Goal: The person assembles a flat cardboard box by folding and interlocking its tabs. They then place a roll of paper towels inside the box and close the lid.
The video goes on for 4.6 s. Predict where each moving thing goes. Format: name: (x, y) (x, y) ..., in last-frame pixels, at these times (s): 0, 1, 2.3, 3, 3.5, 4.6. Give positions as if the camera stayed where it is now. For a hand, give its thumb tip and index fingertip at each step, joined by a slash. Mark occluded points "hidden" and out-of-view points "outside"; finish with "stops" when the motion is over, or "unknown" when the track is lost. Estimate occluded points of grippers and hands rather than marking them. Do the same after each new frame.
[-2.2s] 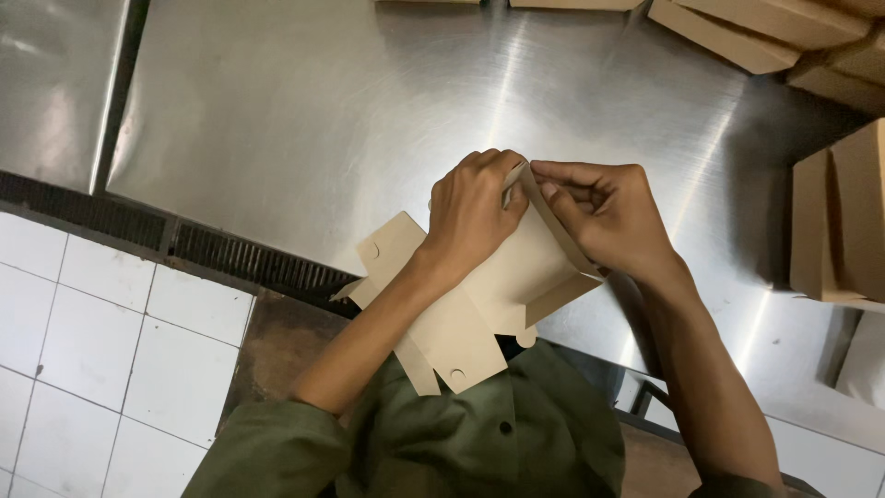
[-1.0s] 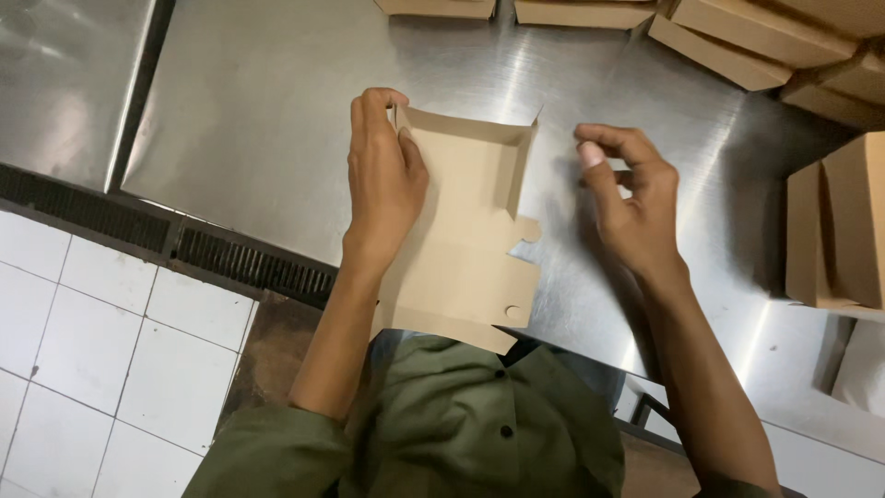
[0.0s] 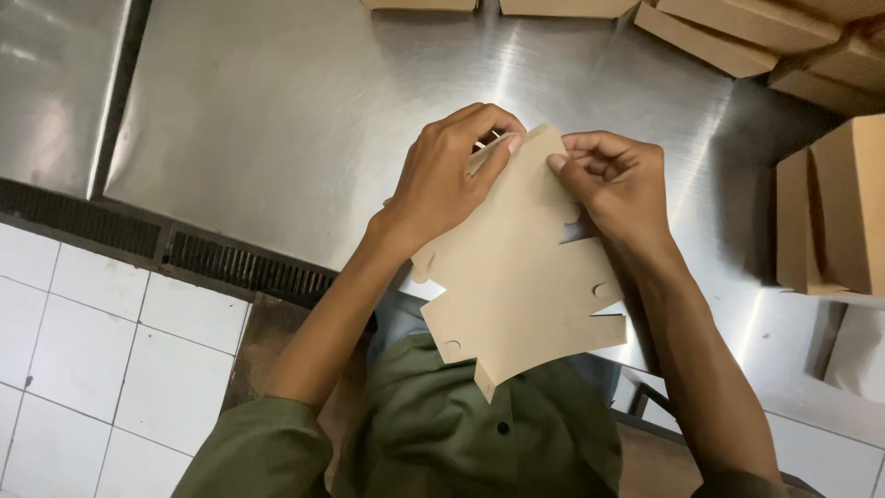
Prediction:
brown foldable cardboard box: (514, 256) (515, 271) (511, 289) (542, 300) (561, 300) (554, 293)
left hand: (512, 142)/(523, 137) (513, 178)/(514, 171) (516, 186)/(528, 177) (517, 189)/(530, 190) (517, 186)/(533, 180) (523, 175)/(524, 177)
right hand: (554, 164)/(555, 147) (547, 160)/(541, 152) (536, 190)/(534, 188) (552, 181)/(544, 202) (523, 189)/(531, 207) (532, 201)/(535, 215)

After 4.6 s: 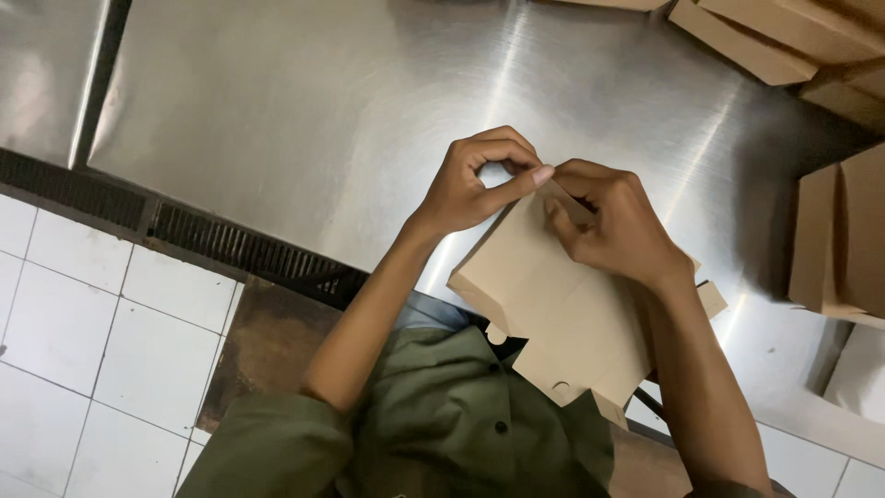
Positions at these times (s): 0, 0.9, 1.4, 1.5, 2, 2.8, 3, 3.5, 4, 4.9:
brown foldable cardboard box: (570, 302) (569, 302) (570, 303) (570, 303) (570, 303) (560, 305) (557, 306) (557, 307) (556, 305) (559, 261)
left hand: (546, 177)/(546, 178) (549, 180)/(545, 181) (548, 181)/(543, 184) (548, 182)/(543, 183) (547, 180)/(542, 183) (547, 176)/(535, 191) (550, 179)/(538, 195) (547, 175)/(534, 194) (545, 170)/(532, 186) (519, 171)/(531, 165)
right hand: (551, 204)/(554, 219) (538, 202)/(548, 202) (537, 193)/(547, 199) (535, 195)/(547, 201) (536, 197)/(545, 202) (530, 192)/(543, 212) (534, 196)/(535, 214) (525, 193)/(543, 215) (523, 204)/(532, 203) (574, 188)/(576, 182)

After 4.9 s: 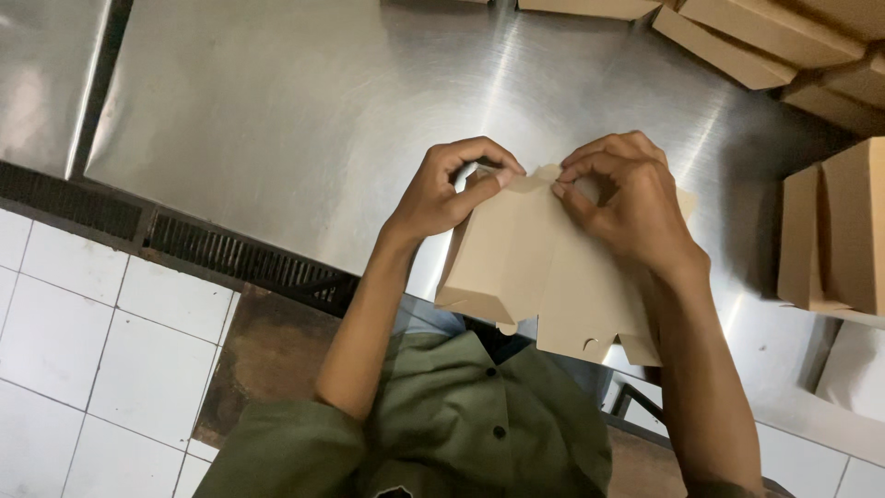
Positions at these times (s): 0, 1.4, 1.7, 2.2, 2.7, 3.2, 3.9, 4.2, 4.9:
brown foldable cardboard box: (550, 263) (534, 259) (535, 250) (521, 258) stops
left hand: (508, 175)/(520, 169) (513, 166)/(526, 165) (512, 154)/(529, 149) (508, 160)/(518, 135) (510, 169)/(520, 162) (497, 175)/(507, 166) (496, 171)/(505, 159) (497, 166)/(508, 155) (514, 171)/(519, 164)
right hand: (564, 192)/(565, 185) (542, 181)/(552, 179) (537, 170)/(544, 171) (522, 184)/(527, 188) (521, 184)/(526, 184) (519, 196)/(526, 192) (518, 186)/(521, 186) (524, 182)/(534, 167) (521, 188)/(527, 181)

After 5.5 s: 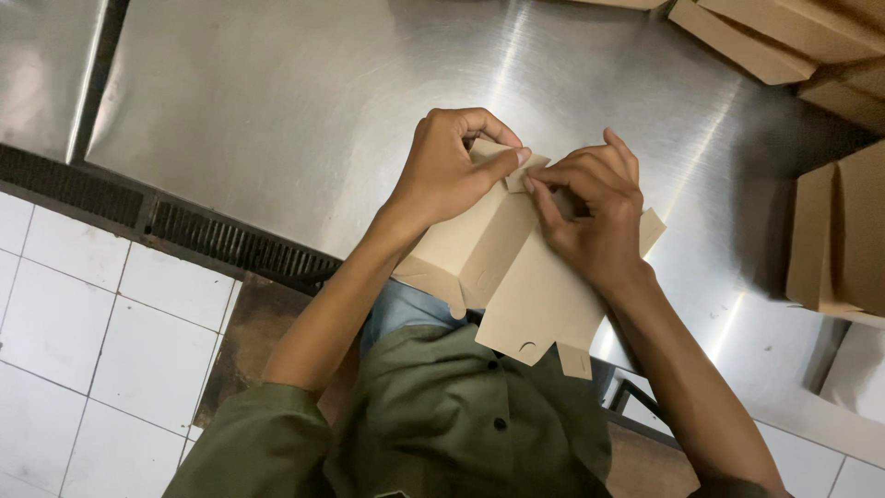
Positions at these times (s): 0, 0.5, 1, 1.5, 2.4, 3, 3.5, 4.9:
brown foldable cardboard box: (517, 255) (518, 256) (516, 259) (521, 268) (525, 272) (545, 233) (544, 254) (527, 241)
left hand: (509, 160)/(515, 152) (509, 162)/(517, 153) (515, 171)/(528, 163) (517, 177)/(527, 170) (518, 186)/(525, 179) (485, 106)/(541, 109) (536, 175)/(562, 136) (514, 129)/(538, 138)
right hand: (529, 180)/(532, 177) (528, 181)/(546, 174) (526, 182)/(540, 147) (524, 189)/(541, 205) (521, 202)/(534, 217) (569, 160)/(583, 178) (553, 176)/(557, 179) (547, 184)/(575, 210)

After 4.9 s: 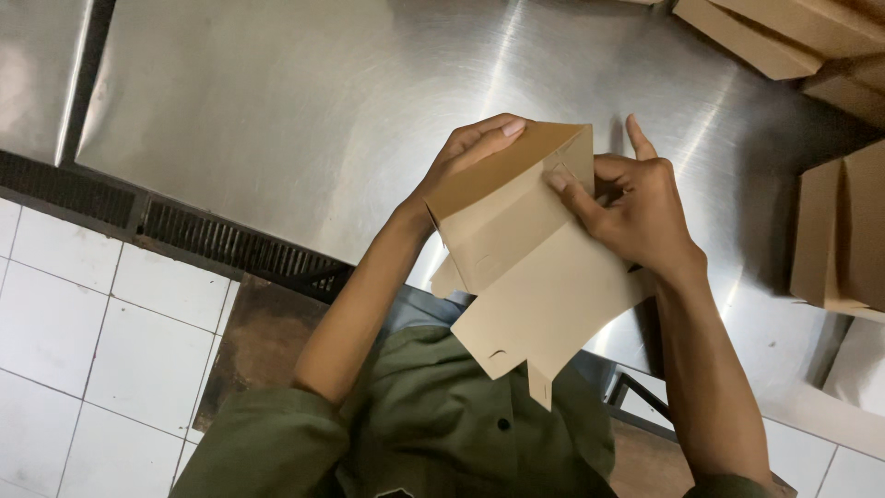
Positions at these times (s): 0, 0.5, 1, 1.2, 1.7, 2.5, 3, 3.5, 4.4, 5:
brown foldable cardboard box: (534, 241) (537, 224) (536, 159) (518, 173) (517, 202) (489, 295) (512, 303) (513, 309) (521, 313) (515, 301)
left hand: (521, 128)/(546, 137) (490, 94)/(539, 123) (473, 118)/(469, 76) (458, 114)/(461, 94) (497, 68)/(503, 88) (502, 193)/(501, 212) (524, 225)/(525, 228) (516, 231)/(526, 235) (532, 228)/(537, 231) (536, 217)/(544, 221)
right hand: (553, 183)/(581, 209) (573, 152)/(619, 208) (620, 149)/(692, 59) (574, 172)/(610, 103) (631, 155)/(641, 182) (583, 219)/(569, 178) (589, 214)/(578, 215) (589, 204)/(577, 205) (571, 209)/(559, 207) (571, 204)/(558, 200)

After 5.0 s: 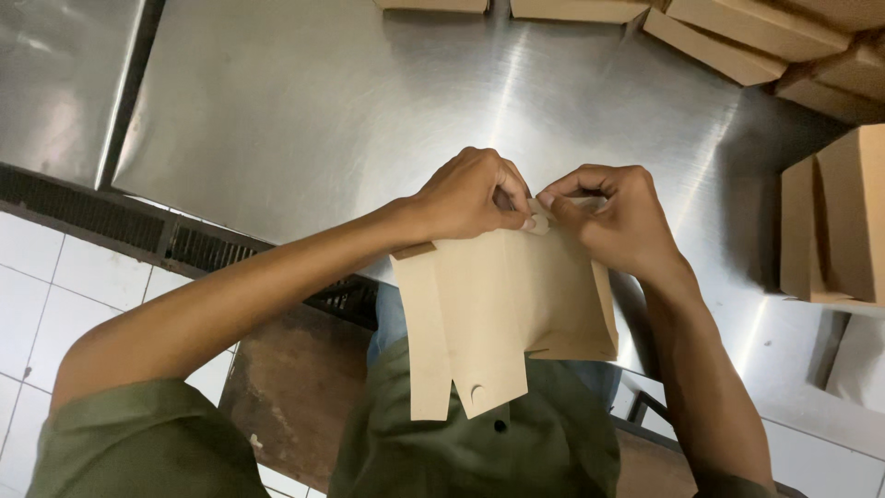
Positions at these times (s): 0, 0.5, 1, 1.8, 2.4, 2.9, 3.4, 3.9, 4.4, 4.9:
brown foldable cardboard box: (503, 299) (504, 302) (506, 304) (513, 314) (511, 314) (518, 318) (516, 308) (520, 310) (510, 296) (504, 296)
left hand: (520, 219)/(529, 223) (513, 215)/(519, 222) (515, 218)/(517, 224) (523, 225)/(527, 228) (523, 230)/(526, 234) (534, 233)/(536, 234) (529, 231)/(536, 226) (541, 228)/(541, 235) (545, 226)/(527, 230) (538, 219)/(498, 211)
right hand: (552, 205)/(540, 202) (554, 207)/(541, 202) (550, 208)/(537, 205) (554, 211)/(541, 211) (555, 217)/(543, 216) (545, 218)/(537, 218) (552, 200)/(544, 201) (565, 207)/(548, 204) (570, 197)/(553, 197) (559, 200)/(546, 197)

